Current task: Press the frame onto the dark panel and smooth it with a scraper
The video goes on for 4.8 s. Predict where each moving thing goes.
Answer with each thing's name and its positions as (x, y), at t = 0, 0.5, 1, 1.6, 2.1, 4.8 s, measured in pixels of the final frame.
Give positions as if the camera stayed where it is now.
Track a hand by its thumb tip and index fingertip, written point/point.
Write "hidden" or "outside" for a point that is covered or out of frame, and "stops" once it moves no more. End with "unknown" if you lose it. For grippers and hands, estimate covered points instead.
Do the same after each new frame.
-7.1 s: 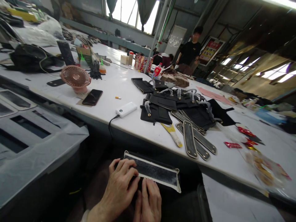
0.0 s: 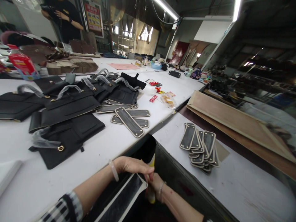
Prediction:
black bag with cream-framed base: (121, 200) (123, 199) (124, 197) (124, 198) (125, 196) (116, 220)
yellow scraper: hidden (159, 194) (153, 193) (150, 194) (147, 195) hidden
left hand: (154, 170)/(152, 185) (144, 194)/(153, 180) (143, 193)/(153, 169) (143, 191)/(154, 169) (141, 190)/(154, 166) (133, 174)/(134, 179)

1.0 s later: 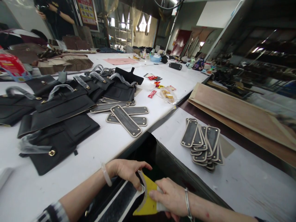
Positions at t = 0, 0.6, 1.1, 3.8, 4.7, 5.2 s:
black bag with cream-framed base: (119, 202) (119, 203) (121, 201) outside outside outside
yellow scraper: (150, 197) (148, 198) (145, 199) hidden (140, 170) (141, 172)
left hand: (139, 200)/(151, 170) (139, 196)/(152, 170) (137, 194)/(152, 167) (128, 178)/(130, 183) (127, 180)/(130, 164) (129, 177)/(134, 173)
right hand: (153, 194)/(157, 201) (149, 194)/(151, 204) (141, 195)/(144, 209) unknown

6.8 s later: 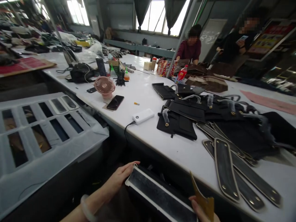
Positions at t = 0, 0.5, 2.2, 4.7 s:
black bag with cream-framed base: (160, 196) (150, 186) (151, 188) hidden
yellow scraper: (190, 196) (172, 183) (146, 176) (127, 194)
left hand: (134, 165)/(140, 163) (130, 166)/(133, 156) (131, 157)/(140, 161) unknown

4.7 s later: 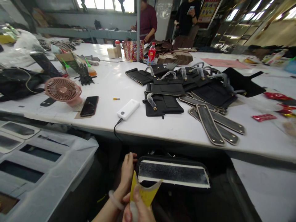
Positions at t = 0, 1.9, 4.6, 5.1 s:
black bag with cream-framed base: hidden (166, 176) (175, 178) (175, 178)
yellow scraper: (142, 195) (187, 167) (188, 127) (188, 127)
right hand: (140, 183)/(125, 200) (190, 155)/(175, 159) outside outside

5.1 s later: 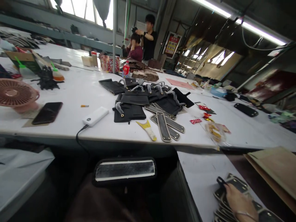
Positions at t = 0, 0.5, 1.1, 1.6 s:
dark studded panel with cream trim: (234, 186) (217, 151) (127, 184) (128, 172)
right hand: (226, 185)/(223, 188) (229, 159)/(230, 159) (155, 177)/(158, 172) (154, 163)/(154, 168)

